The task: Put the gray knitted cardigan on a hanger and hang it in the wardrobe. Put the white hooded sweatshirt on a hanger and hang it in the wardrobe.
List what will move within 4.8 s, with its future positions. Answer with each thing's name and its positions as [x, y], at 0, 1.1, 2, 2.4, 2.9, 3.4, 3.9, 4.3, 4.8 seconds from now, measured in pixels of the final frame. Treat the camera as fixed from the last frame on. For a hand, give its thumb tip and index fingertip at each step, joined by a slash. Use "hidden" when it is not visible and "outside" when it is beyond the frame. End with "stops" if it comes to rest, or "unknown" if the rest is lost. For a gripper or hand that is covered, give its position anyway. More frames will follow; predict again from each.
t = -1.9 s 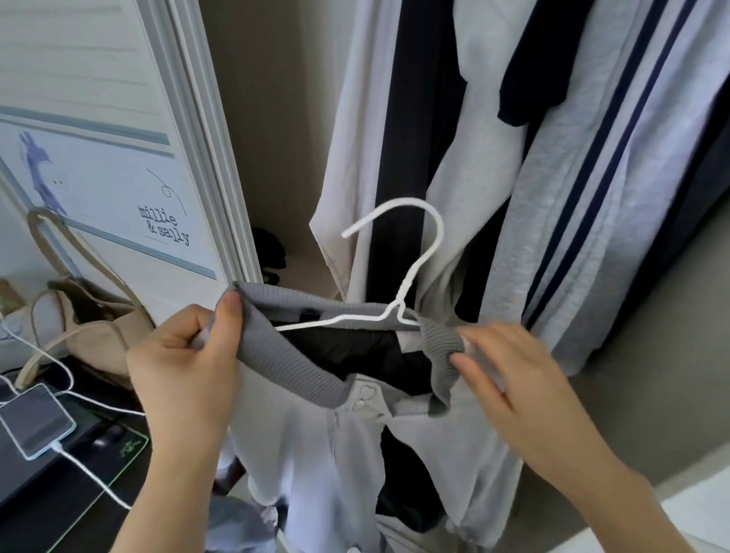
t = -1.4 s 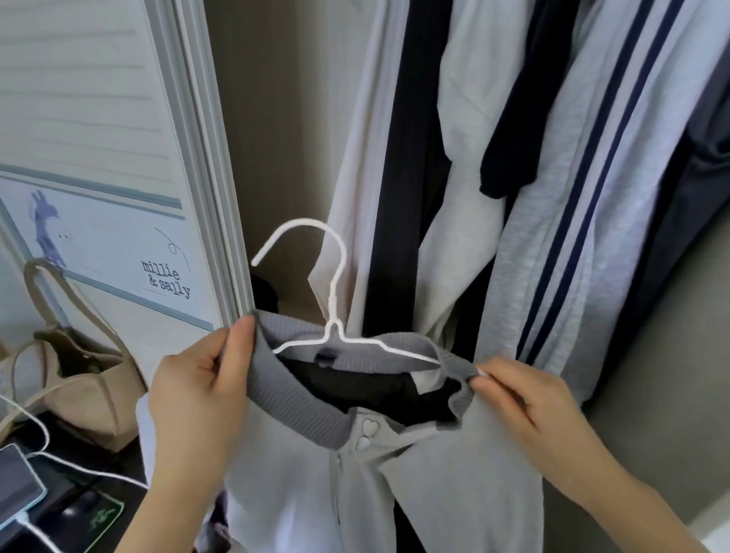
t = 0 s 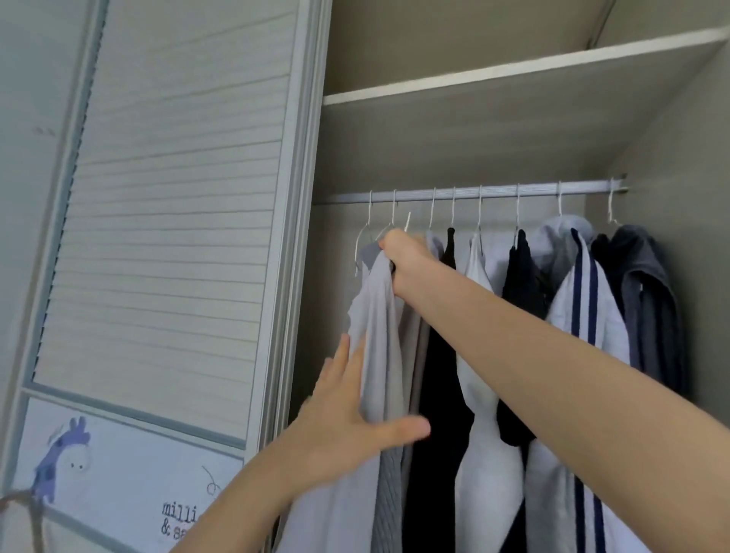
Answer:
gray knitted cardigan: [359, 422] [397, 330] [374, 395] [408, 550] stops
white wire hanger: [405, 230] [415, 205] [405, 221] [405, 221] hidden hidden hidden hidden hidden
left hand: [424, 419]/[367, 317] [363, 343]/[370, 331] [343, 425]/[348, 393] [317, 505]/[322, 476] unknown
right hand: [384, 247]/[383, 246] [404, 227]/[409, 220] [382, 320]/[384, 289] [357, 409]/[362, 368] unknown

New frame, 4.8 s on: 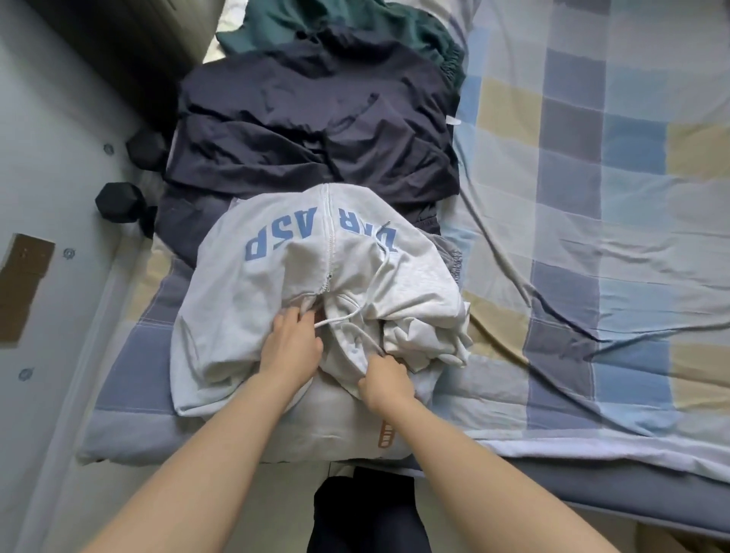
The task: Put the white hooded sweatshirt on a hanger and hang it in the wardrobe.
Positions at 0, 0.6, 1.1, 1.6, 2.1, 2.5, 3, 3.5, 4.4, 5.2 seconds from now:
white hooded sweatshirt: [319, 296] [374, 352] outside hidden hidden hidden hidden hidden hidden hidden
left hand: [316, 334]/[310, 314] [321, 376]/[300, 340] unknown
right hand: [363, 376]/[375, 365] [606, 340]/[629, 311] unknown

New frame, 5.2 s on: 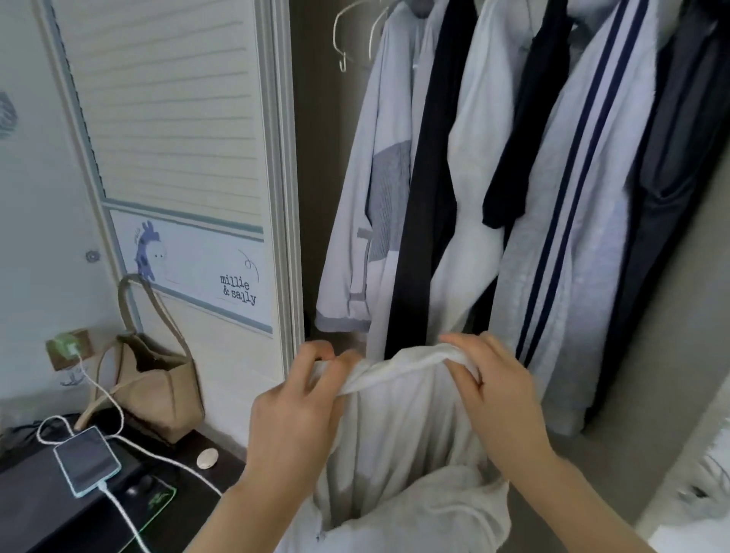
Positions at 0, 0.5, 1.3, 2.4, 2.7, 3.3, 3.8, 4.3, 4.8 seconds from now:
white hooded sweatshirt: [399, 462] [323, 265] [312, 197] [316, 300] [305, 372] [299, 418] [385, 400] [389, 407] [383, 411]
white wire hanger: [382, 17] [382, 17] [405, 4] [407, 29] [392, 140] [449, 302] [434, 272] [448, 261] [458, 247]
left hand: [335, 386]/[353, 357] [284, 196]/[297, 181] [292, 149]/[292, 150] [281, 200]/[256, 214] [284, 240]/[262, 260] [281, 289]/[264, 307] [383, 224]/[389, 224] [394, 237]/[408, 234] [359, 191]/[324, 253]
right hand: [450, 357]/[442, 336] [365, 139]/[374, 180] [395, 42]/[399, 36] [413, 59]/[416, 66] [455, 163]/[452, 170] [597, 349]/[573, 364] [489, 349]/[475, 382] [519, 345]/[490, 376] [562, 350]/[501, 338]

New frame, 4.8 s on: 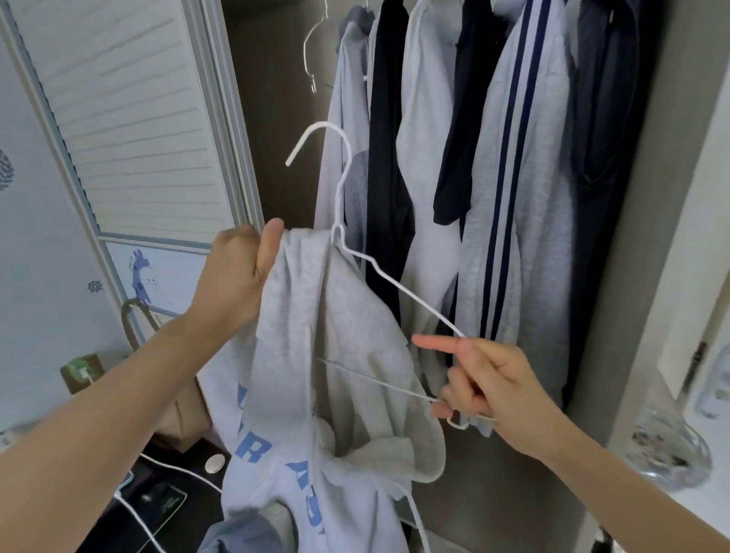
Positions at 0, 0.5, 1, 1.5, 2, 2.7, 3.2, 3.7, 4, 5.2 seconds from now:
white hooded sweatshirt: [314, 410] [291, 423] [266, 433] [249, 426] [306, 359] [360, 390] [321, 400] [330, 418] [319, 419] [253, 240]
white wire hanger: [344, 260] [348, 260] [266, 283] [201, 248] [256, 162] [291, 189] [309, 219] [343, 213] [355, 240] [251, 22]
left hand: [272, 217]/[255, 273] [315, 260]/[267, 246] [224, 286]/[199, 286] [167, 265]/[137, 281] [217, 176]/[179, 206] [266, 215]/[258, 234] [292, 256]/[271, 275] [209, 240]/[179, 305] [208, 247]/[191, 295] [214, 169]/[219, 126]
right hand: [459, 342]/[416, 336] [443, 355]/[445, 330] [424, 449]/[425, 425] [459, 340]/[409, 325] [482, 196]/[460, 181] [510, 251]/[508, 291] [359, 258]/[351, 267] [437, 265]/[422, 256] [426, 304]/[413, 240] [260, 60]/[261, 78]

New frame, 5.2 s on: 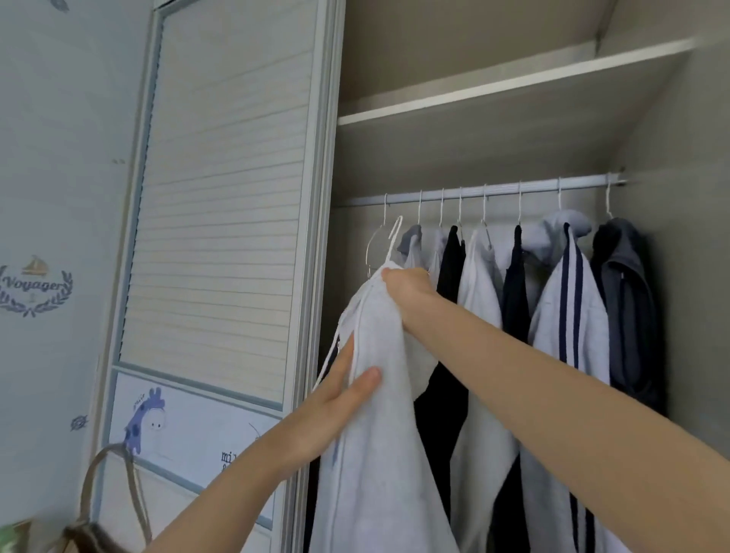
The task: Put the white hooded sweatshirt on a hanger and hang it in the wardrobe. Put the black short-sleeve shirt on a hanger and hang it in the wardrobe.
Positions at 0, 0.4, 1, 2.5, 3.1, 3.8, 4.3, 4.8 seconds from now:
white hooded sweatshirt: [376, 428] [367, 388] [382, 328] [378, 347] [372, 388] [372, 388] hidden hidden
white wire hanger: [391, 251] [400, 239] [399, 214] [399, 227] [399, 227] hidden hidden hidden
left hand: [380, 368]/[363, 322] [362, 376]/[350, 312] [363, 317]/[376, 279] [360, 344]/[349, 322] [322, 453]/[323, 415] unknown
right hand: [389, 273]/[383, 283] [370, 270]/[385, 260] [391, 226]/[392, 229] [367, 295]/[371, 273] [375, 397]/[371, 362] unknown

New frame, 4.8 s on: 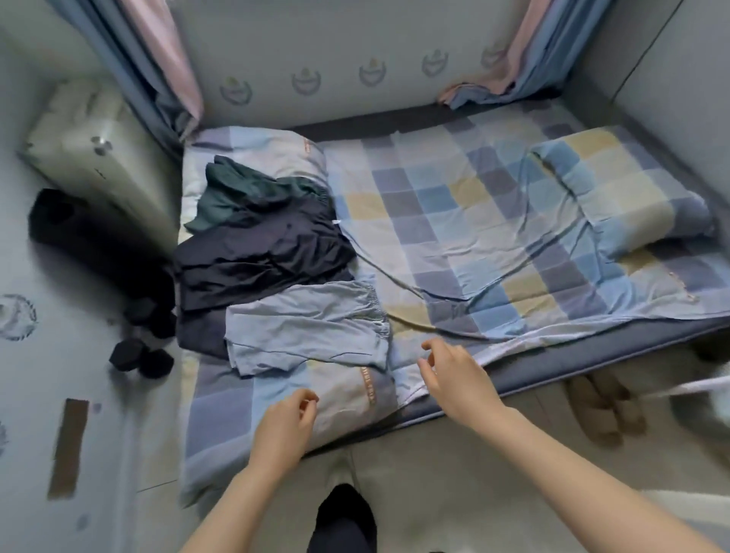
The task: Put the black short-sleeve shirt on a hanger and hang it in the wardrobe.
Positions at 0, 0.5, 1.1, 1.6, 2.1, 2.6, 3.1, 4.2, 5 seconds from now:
black short-sleeve shirt: [262, 253] [262, 253] [262, 253] [262, 253] [264, 252] [289, 267] [367, 296] outside hidden
left hand: [312, 403]/[320, 406] [319, 338]/[325, 341] [318, 293]/[320, 297] [319, 281]/[312, 272] [317, 285]/[310, 282] [329, 286]/[340, 273] [341, 286]/[357, 269] outside unknown
right hand: [421, 358]/[425, 344] [408, 318]/[411, 318] [391, 275]/[394, 278] [335, 269]/[335, 249] [342, 266]/[336, 264] [357, 287]/[350, 280] [394, 299]/[401, 309] outside unknown

